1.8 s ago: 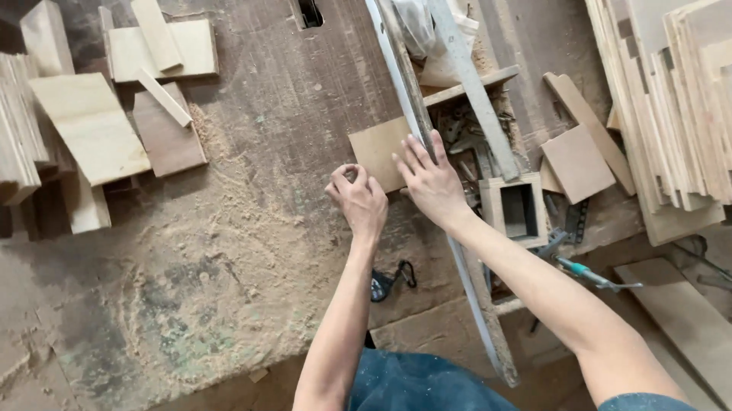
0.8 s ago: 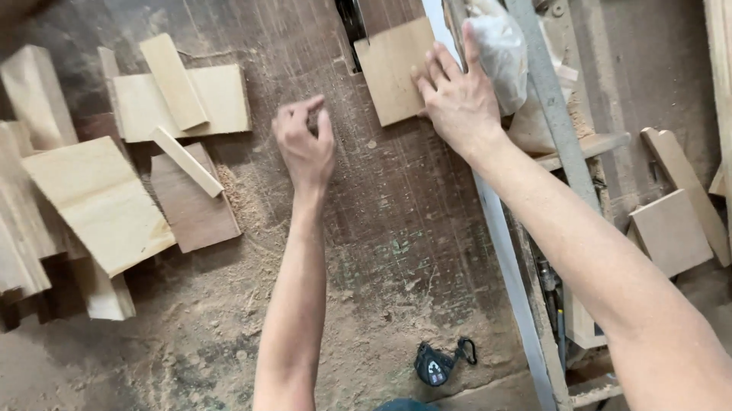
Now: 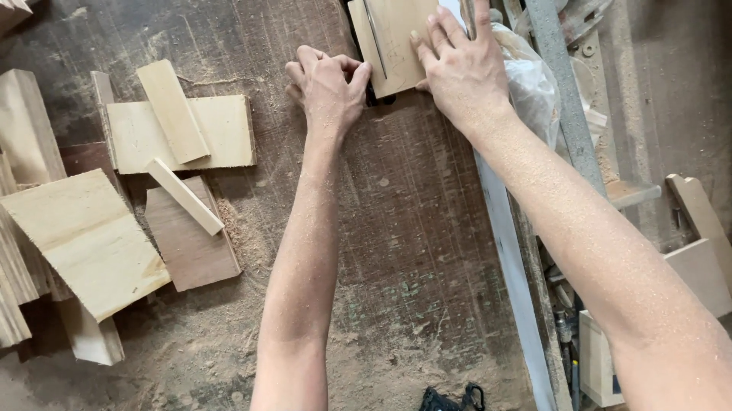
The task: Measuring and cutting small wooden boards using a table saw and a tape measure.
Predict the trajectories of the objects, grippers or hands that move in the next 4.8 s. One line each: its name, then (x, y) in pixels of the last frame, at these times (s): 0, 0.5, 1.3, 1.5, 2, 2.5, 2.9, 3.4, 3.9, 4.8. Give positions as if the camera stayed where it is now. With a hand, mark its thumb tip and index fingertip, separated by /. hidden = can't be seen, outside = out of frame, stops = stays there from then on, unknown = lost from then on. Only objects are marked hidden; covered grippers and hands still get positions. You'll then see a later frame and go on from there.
tan square plywood board: (398, 41) (394, 7) outside outside outside hidden hidden hidden hidden hidden
narrow plywood offcut strip: hidden (328, 39) (200, 96) (161, 113) stops
whitish plywood board: hidden hidden hidden outside outside (479, 380) (455, 293) (431, 189) (413, 113) (404, 1)
left hand: (369, 64)/(364, 78) (327, 58)/(325, 74) unknown
right hand: (415, 88)/(416, 37) (410, 48)/outside outside outside outside (514, 384)/(493, 364) (493, 307)/(485, 291) (463, 209)/(459, 179) (450, 150)/(441, 107) (418, 51)/(418, 7)

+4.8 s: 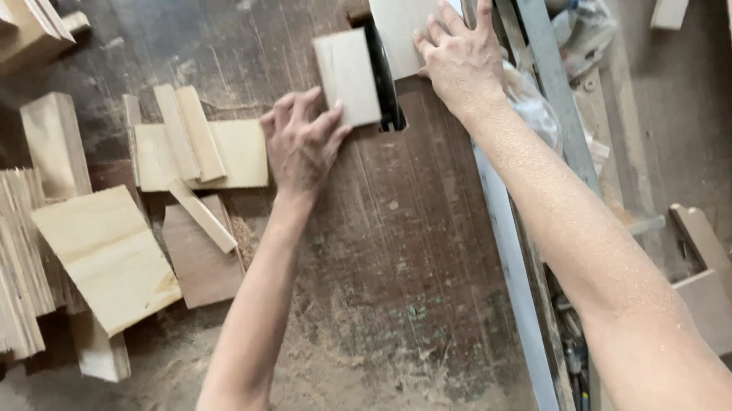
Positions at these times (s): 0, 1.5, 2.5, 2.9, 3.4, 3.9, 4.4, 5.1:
whitish plywood board: (406, 32) outside hidden hidden hidden hidden hidden hidden
small whitish rectangular offcut: (348, 78) (298, 104) stops
yellowish square plywood board: hidden outside (481, 306) (455, 215) (430, 130) (424, 89) (414, 66) (406, 11)
left hand: (347, 128)/(337, 107) outside (454, 320)/(449, 304) (413, 256)/(400, 232) (362, 168)/(362, 162) (382, 98)/(384, 102) (389, 90)/(387, 103) (261, 119)/(255, 125)
right hand: (419, 76)/(420, 37) outside (506, 326)/(497, 307) (475, 250)/(473, 220) (452, 172)/(451, 131) (441, 132)/(443, 93) (436, 103)/(440, 66) (425, 25)/(436, 14)

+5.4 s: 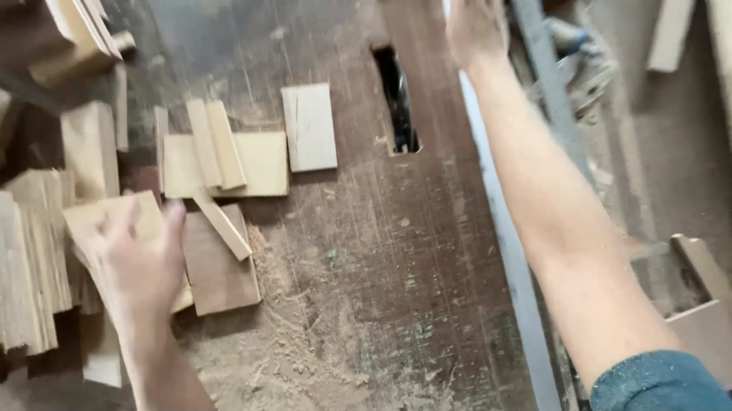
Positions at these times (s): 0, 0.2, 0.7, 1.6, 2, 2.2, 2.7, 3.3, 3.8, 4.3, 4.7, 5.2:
narrow plywood offcut strip: (204, 143) (204, 143) (204, 143) (204, 143) (204, 143) (204, 143) (204, 143) (204, 143) (204, 143) (204, 143) (227, 156) (226, 234)
small whitish rectangular offcut: (309, 127) (309, 127) (309, 127) (309, 127) (309, 127) (309, 127) (309, 127) (309, 127) (309, 127) (309, 127) (334, 158) (337, 201)
yellow rectangular plywood board: hidden hidden outside (481, 340) (458, 248) (451, 210) (439, 155) (422, 111) (431, 56) hidden hidden hidden
small yellow rectangular offcut: hidden hidden hidden hidden hidden hidden hidden hidden (365, 83) (356, 80) (361, 111) (375, 150)
wide cream plywood scrap: (225, 164) (225, 164) (225, 164) (225, 164) (225, 164) (225, 164) (225, 164) (225, 164) (225, 164) (225, 164) (224, 176) (238, 175)
flat cream wooden slat: (226, 144) (226, 144) (226, 144) (226, 144) (226, 144) (226, 144) (226, 144) (226, 144) (226, 144) (226, 144) (246, 159) hidden
short pale wooden stick: (222, 225) (222, 225) (222, 225) (222, 225) (222, 225) (222, 225) (222, 225) (222, 225) (222, 225) (222, 225) (226, 224) (192, 274)
right hand: (458, 21)/(459, 30) (670, 59)/(701, 10) outside (494, 335)/(494, 310) (480, 262)/(478, 233) (475, 231)/(474, 202) (463, 190)/(464, 156) (448, 140)/(454, 109) (436, 82)/(450, 59) unknown

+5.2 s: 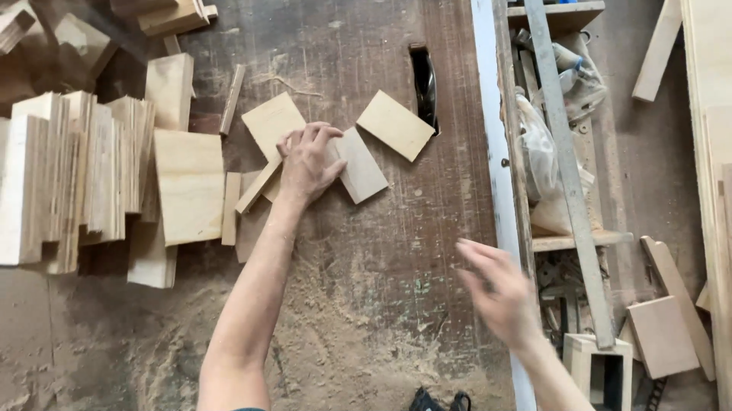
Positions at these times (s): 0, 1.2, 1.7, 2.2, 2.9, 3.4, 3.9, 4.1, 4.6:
narrow plywood offcut strip: (258, 185) (242, 168) stops
small whitish rectangular offcut: (358, 166) (355, 182) (354, 197) (317, 157) stops
small yellow rectangular offcut: (396, 126) (267, 136) (260, 127) stops
long brown plywood board: hidden hidden hidden outside (675, 381) (417, 319) (425, 248) (420, 220) (413, 156)
wide cream plywood scrap: (278, 135) (244, 90) stops
left hand: (345, 165)/(340, 139) (349, 223)/(323, 149) (348, 248)/(347, 217) outside/(365, 387) (375, 377)/(348, 342) (374, 362)/(347, 321) (384, 295)/(376, 267) (381, 265)/(372, 240) (370, 201)/(364, 173)
right hand: (463, 275)/(465, 250) (473, 386)/(473, 358) outside outside outside/(708, 408) (465, 351)/(456, 320) (472, 279)/(467, 259) (464, 255)/(463, 229) (471, 185)/(462, 165)

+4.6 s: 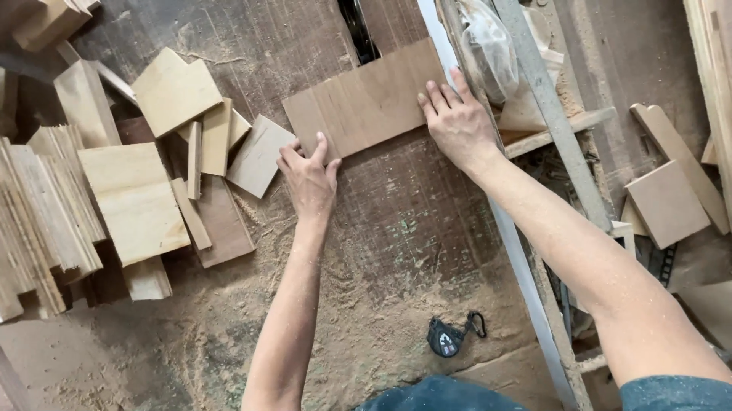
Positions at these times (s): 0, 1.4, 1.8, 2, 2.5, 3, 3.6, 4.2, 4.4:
long brown plywood board: (366, 100) outside outside outside hidden hidden hidden hidden hidden
brown rectangular plywood piece: hidden (239, 1) outside outside (348, 157) (424, 168) (398, 111) (367, 34) (362, 20)
left hand: (337, 162)/(320, 135) (245, 71)/(224, 40) (238, 62)/(216, 38) (255, 74)/outside (353, 206)/(340, 134) (420, 211)/(384, 146) (385, 174)/(366, 143) (357, 103)/(333, 67) (354, 91)/(329, 55)
right hand: (438, 113)/(422, 93) outside outside (382, 104)/(374, 74) (432, 227)/(423, 202) (453, 196)/(443, 170) (448, 135)/(434, 121) (430, 61)/(410, 40) (425, 48)/(406, 28)

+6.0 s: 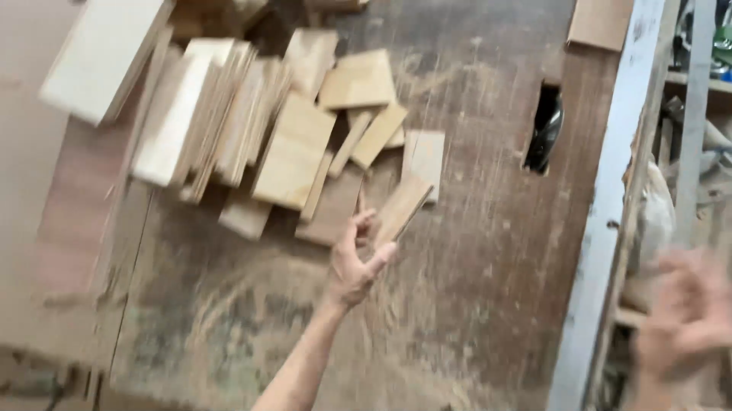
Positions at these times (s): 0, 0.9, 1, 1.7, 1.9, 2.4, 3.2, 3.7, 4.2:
small brown plywood offcut: (400, 209) (244, 359) (241, 317) (227, 282) (223, 274) stops
board stack with long reddish plank: (89, 171) (89, 171) (89, 171) (126, 170) (132, 175) (98, 128) (57, 22) outside outside
bunch of pale plywood pieces: (217, 120) (217, 120) (217, 120) (217, 120) (217, 120) (177, 103) (207, 115) (152, 95) (102, 38)
left hand: (392, 247)/(378, 222) outside/(208, 387) (204, 381)/(172, 346) (81, 144)/(58, 119) (66, 115)/(55, 96) (21, 104)/(32, 92) (75, 53)/(44, 60) (146, 179)/(96, 141) (129, 105)/(34, 77)

